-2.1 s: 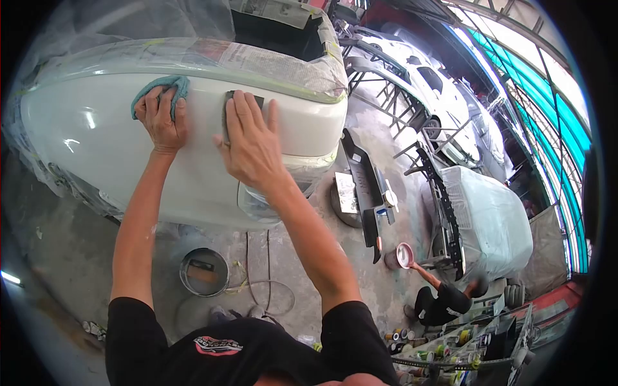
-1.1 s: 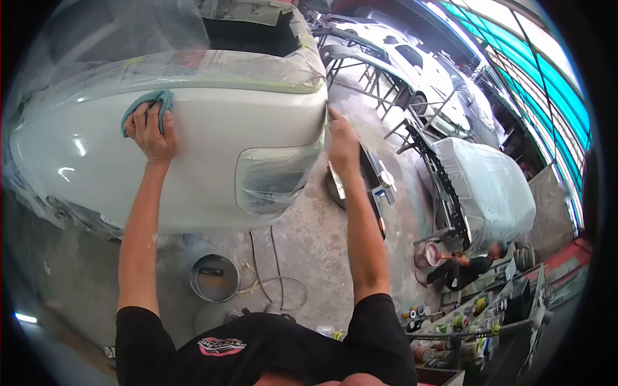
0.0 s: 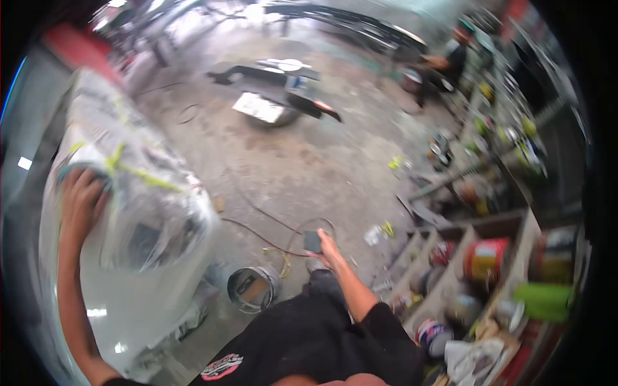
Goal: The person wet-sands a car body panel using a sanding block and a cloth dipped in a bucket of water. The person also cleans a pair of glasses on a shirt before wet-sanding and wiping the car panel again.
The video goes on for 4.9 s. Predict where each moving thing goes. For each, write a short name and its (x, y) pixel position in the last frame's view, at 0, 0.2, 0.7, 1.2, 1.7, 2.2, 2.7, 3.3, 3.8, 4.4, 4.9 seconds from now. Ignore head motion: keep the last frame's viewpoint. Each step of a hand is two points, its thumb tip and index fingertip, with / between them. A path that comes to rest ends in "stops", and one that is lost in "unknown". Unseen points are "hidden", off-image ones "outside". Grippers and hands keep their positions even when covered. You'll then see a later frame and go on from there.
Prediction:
teal cloth: (83, 177) (86, 214) (82, 295) (55, 283) (76, 181) (66, 240) (58, 302) (58, 304) (59, 293) (60, 288) (191, 297)
dark sanding block: (313, 241) (315, 241) (341, 261) (362, 275) (343, 273) (305, 267) (213, 245) (74, 248) (71, 261) (145, 294) (235, 310)
left hand: (100, 196)/(99, 187) (95, 233)/(96, 223) (89, 300)/(85, 295) (68, 284)/(58, 283) (86, 197)/(80, 181) (76, 250)/(66, 241) (71, 310)/(63, 306) (70, 311)/(63, 307) (66, 303)/(61, 299) (69, 299)/(61, 294) (192, 297)/(184, 285)
right hand: (320, 229)/(312, 234) (319, 233)/(312, 236) (344, 252)/(341, 252) (359, 264)/(358, 270) (350, 259)/(353, 262) (330, 235)/(333, 230) (208, 261)/(216, 231) (74, 258)/(71, 235) (80, 267)/(67, 249) (154, 309)/(145, 289) (241, 306)/(230, 305)

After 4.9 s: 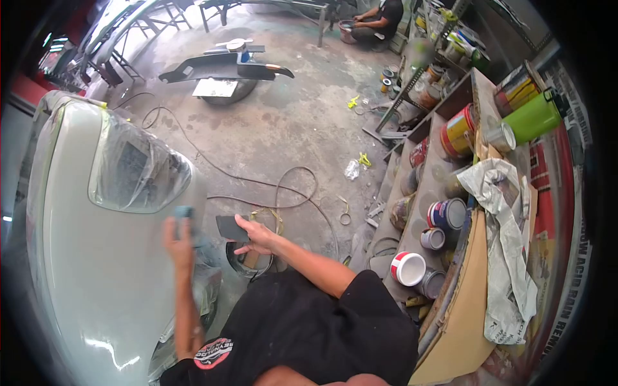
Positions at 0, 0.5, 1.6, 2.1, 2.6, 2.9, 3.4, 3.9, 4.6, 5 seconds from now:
teal cloth: (182, 216) (299, 216) (335, 225) (293, 205) (242, 246) (253, 249) stops
dark sanding block: (232, 228) hidden hidden (285, 218) hidden hidden hidden hidden hidden hidden
thin-framed eyeglasses: hidden hidden (241, 320) (182, 244) (191, 276) (192, 276) (199, 261) (204, 266) (210, 279) (219, 270)
left hand: (185, 222)/(175, 216) (166, 352)/(162, 346) (241, 312)/(240, 309) (166, 252)/(164, 250) (181, 288)/(180, 287) (180, 283)/(177, 282) (184, 270)/(181, 266) (190, 277)/(186, 274) (194, 275)/(204, 263) (203, 266)/(227, 271)
right hand: (236, 216)/(226, 227) (303, 212)/(290, 214) (309, 230)/(304, 227) (267, 223)/(275, 217) (232, 261)/(236, 238) (254, 268)/(265, 265) (269, 301)/(266, 292) (252, 263)/(257, 245) (209, 279)/(200, 272) (230, 258)/(221, 257)

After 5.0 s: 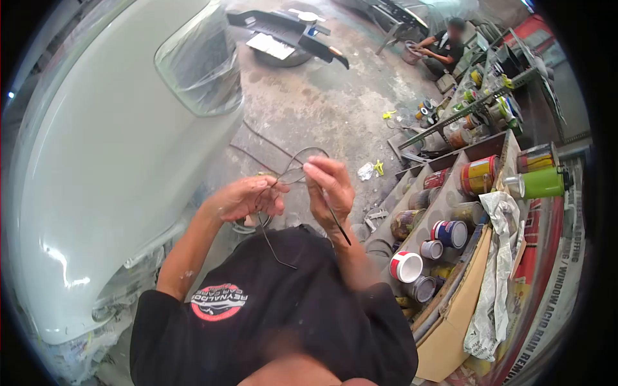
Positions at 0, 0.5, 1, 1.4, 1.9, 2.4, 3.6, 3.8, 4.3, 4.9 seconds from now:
thin-framed eyeglasses: (283, 185) (223, 144) (288, 176) (303, 168) (313, 181) (318, 226) (332, 237) stops
left hand: (263, 176)/(283, 192) (217, 160)/(217, 163) (282, 187)/(280, 183) (295, 175)/(293, 172) (306, 178)/(304, 189) (322, 220)/(321, 229) (331, 231)/(327, 239) (330, 232)/(327, 240) (323, 228)/(321, 237) (325, 233)/(323, 241)
right hand: (305, 175)/(307, 166) (332, 223)/(338, 224) (333, 252)/(329, 259) (343, 255)/(339, 256) (319, 273)/(315, 272) (339, 238)/(329, 228) (345, 237)/(339, 234) (342, 239)/(338, 235) (342, 237)/(329, 234) (341, 240)/(331, 235)

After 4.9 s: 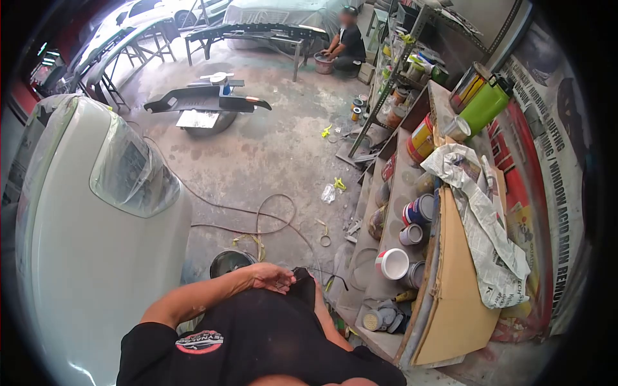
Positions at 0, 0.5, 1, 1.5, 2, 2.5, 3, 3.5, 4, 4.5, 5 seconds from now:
thin-framed eyeglasses: (303, 276) (306, 274) (302, 274) (297, 271) (305, 269) (295, 260) (293, 266) (301, 266) (299, 264) (248, 237) (215, 262)
left hand: (291, 274)/(292, 281) (292, 274)/(292, 282) (291, 271)/(292, 278) (293, 260)/(296, 264) (296, 264)/(302, 270) (288, 259)/(293, 260) (288, 263)/(293, 266) (293, 264)/(298, 267) (289, 260)/(294, 261) (243, 235)/(252, 236) (211, 257)/(224, 260)
right hand: (309, 273)/(298, 272) (313, 274)/(301, 271) (312, 276)/(297, 270) (296, 274)/(286, 273) (305, 272)/(294, 268) (301, 273)/(285, 275) (299, 271)/(289, 265) (281, 265)/(274, 263) (293, 273)/(286, 271) (303, 253)/(300, 234) (233, 253)/(214, 243)

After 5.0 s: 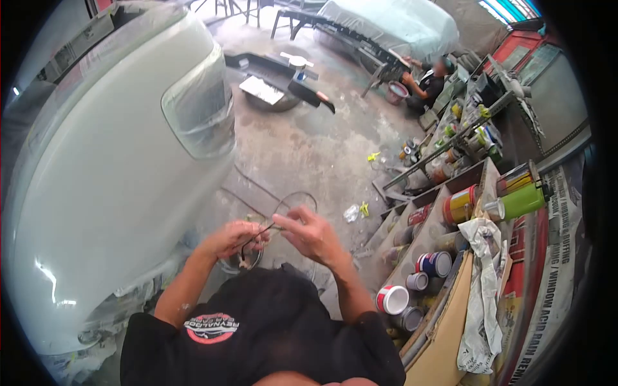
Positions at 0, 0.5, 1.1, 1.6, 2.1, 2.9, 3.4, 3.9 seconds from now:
thin-framed eyeglasses: (263, 233) (279, 233) (310, 219) (309, 275) hidden hidden hidden hidden
left hand: (257, 227)/(266, 234) (272, 228)/(279, 233) (285, 222)/(285, 215) (223, 335)/(218, 321) outside/(141, 380) (226, 252)/(227, 250) (248, 244)/(247, 241) (240, 240)/(240, 244)
right hand: (288, 233)/(279, 216) (295, 232)/(296, 227) (334, 209)/(336, 206) (390, 298)/(401, 265) (419, 296)/(430, 276) (241, 256)/(239, 252) (239, 252)/(242, 248) (238, 249)/(240, 245)

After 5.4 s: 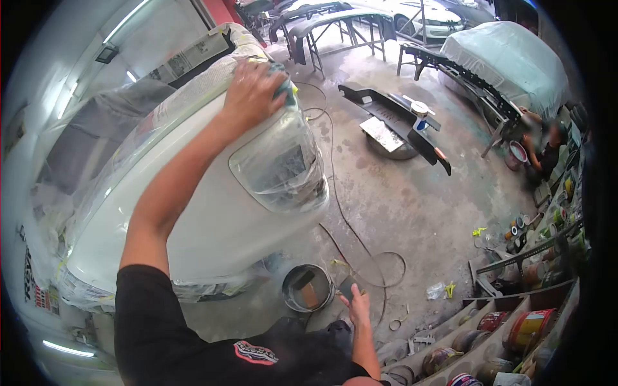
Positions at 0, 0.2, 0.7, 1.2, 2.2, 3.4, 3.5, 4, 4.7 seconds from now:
teal cloth: (277, 81) (291, 80) (174, 168) (141, 184) stops
dark sanding block: (348, 288) (355, 288) (295, 147) (247, 118) (193, 143) (271, 82) (272, 74) (236, 108) (212, 123)
left hand: (283, 94)/(285, 76) (292, 90)/(294, 77) (164, 179)/(173, 175) (138, 193)/(139, 191) (141, 198)/(138, 190) stops
right hand: (354, 285)/(352, 285) (363, 286)/(360, 287) (283, 157)/(301, 133) (222, 123)/(261, 108) (194, 161)/(183, 134) (275, 82)/(275, 75) (273, 76)/(275, 64) (221, 112)/(233, 87) (199, 144)/(198, 117)

